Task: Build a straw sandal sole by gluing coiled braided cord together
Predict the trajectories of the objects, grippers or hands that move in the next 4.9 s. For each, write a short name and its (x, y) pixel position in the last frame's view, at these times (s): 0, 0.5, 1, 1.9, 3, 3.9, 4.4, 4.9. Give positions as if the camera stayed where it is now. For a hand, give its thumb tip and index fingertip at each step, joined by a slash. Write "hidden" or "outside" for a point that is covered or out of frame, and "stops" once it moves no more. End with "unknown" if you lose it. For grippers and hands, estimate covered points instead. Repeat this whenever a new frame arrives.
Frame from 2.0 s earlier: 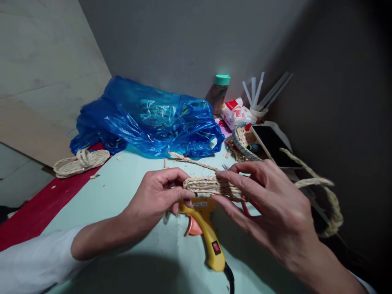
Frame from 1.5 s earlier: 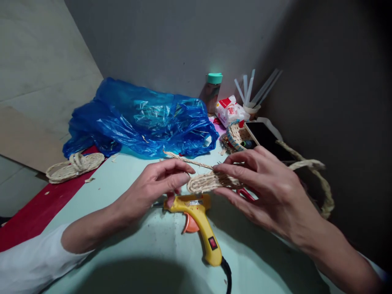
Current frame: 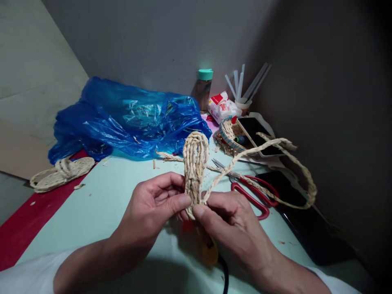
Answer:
coiled straw sole with trailing braided cord: (195, 171) (193, 166) (198, 171) (206, 189) (206, 182) (194, 173) (197, 177) (196, 181)
left hand: (199, 202)/(194, 193) (196, 183)/(190, 186) (193, 182)/(194, 186) (204, 213)/(191, 210) (199, 210)/(187, 219) (194, 188)/(192, 190) (195, 194)/(191, 194) (194, 198)/(192, 200)
right hand: (191, 205)/(198, 236) (190, 198)/(205, 222) (198, 183)/(200, 190) (196, 188)/(202, 203) (202, 182)/(196, 180) (202, 188)/(200, 183) (192, 194)/(198, 195) (188, 199)/(199, 201)

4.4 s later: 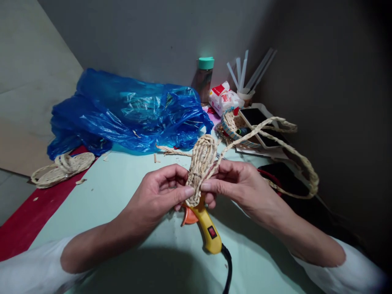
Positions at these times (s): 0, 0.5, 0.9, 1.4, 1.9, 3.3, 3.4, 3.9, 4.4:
coiled straw sole with trailing braided cord: (200, 170) (199, 174) (200, 175) (199, 175) (196, 179) (221, 177) (218, 176) (207, 181) (195, 172)
left hand: (199, 187)/(194, 187) (197, 191)/(195, 193) (198, 191)/(201, 196) (206, 200)/(215, 195) (204, 197)/(212, 195) (233, 169)/(225, 164) (231, 162)/(223, 155) (229, 171)/(241, 165) (198, 177)/(197, 174)
right hand: (196, 187)/(202, 188) (192, 192)/(202, 193) (195, 190)/(201, 189) (198, 190)/(201, 191) (214, 163)/(213, 179) (228, 149)/(233, 164) (233, 146)/(232, 158) (231, 146)/(227, 162) (222, 150)/(236, 177)

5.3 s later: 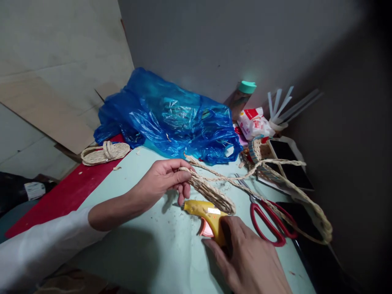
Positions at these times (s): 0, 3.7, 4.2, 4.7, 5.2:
coiled straw sole with trailing braided cord: (208, 190) (199, 189) (198, 187) (197, 185) (196, 184)
yellow hot glue gun: (214, 220) hidden hidden (272, 210) (274, 212)
left hand: (193, 172)/(194, 176) (191, 163)/(189, 167) (190, 163)/(188, 166) (190, 161)/(187, 163) (188, 160)/(185, 163)

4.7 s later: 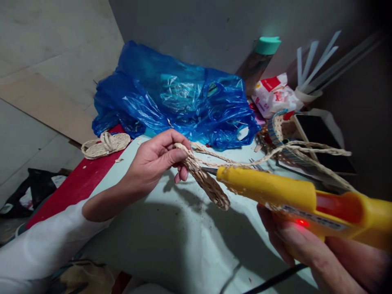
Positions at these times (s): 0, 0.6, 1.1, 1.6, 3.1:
coiled straw sole with trailing braided cord: (203, 177) (203, 175) (202, 174) (201, 172) (201, 170)
yellow hot glue gun: (309, 207) (312, 209) (314, 213) (317, 214) (326, 220)
left hand: (192, 148)/(189, 151) (190, 146)/(188, 151) (189, 144)/(186, 148) (190, 142)/(185, 148) (190, 139)/(186, 144)
right hand: (275, 237)/(272, 194) (279, 238)/(271, 199) (283, 239)/(271, 202) (283, 238)/(270, 200) (292, 240)/(276, 202)

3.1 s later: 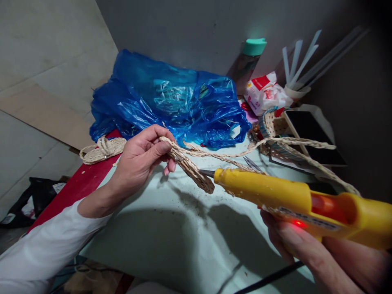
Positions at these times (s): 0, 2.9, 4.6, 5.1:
coiled straw sole with trailing braided cord: (189, 167) (197, 196) (207, 203) (204, 200)
yellow hot glue gun: (304, 208) (251, 228) stops
left hand: (177, 139)/(175, 144) (179, 156)/(185, 150) (192, 175)/(207, 173) (193, 174)/(202, 180)
right hand: (276, 230)/(260, 195) (262, 205)/(264, 181) (243, 220)/(220, 215) (235, 215)/(212, 202)

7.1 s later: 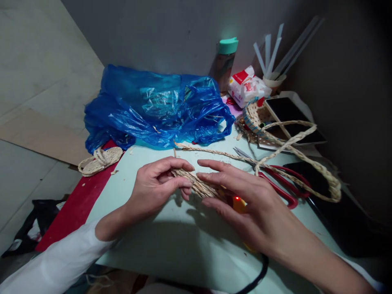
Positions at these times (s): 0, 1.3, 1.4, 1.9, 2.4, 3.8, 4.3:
left hand: (192, 180)/(192, 170) (194, 185)/(203, 171) (195, 184)/(203, 170) (190, 176)/(200, 168) (190, 177)/(201, 172) (189, 167)/(199, 148) (203, 177)/(199, 163)
right hand: (207, 199)/(197, 181) (210, 204)/(208, 162) (209, 205)/(206, 165) (233, 187)/(215, 178) (226, 191)/(219, 194) (219, 199)/(218, 187) (222, 205)/(218, 197)

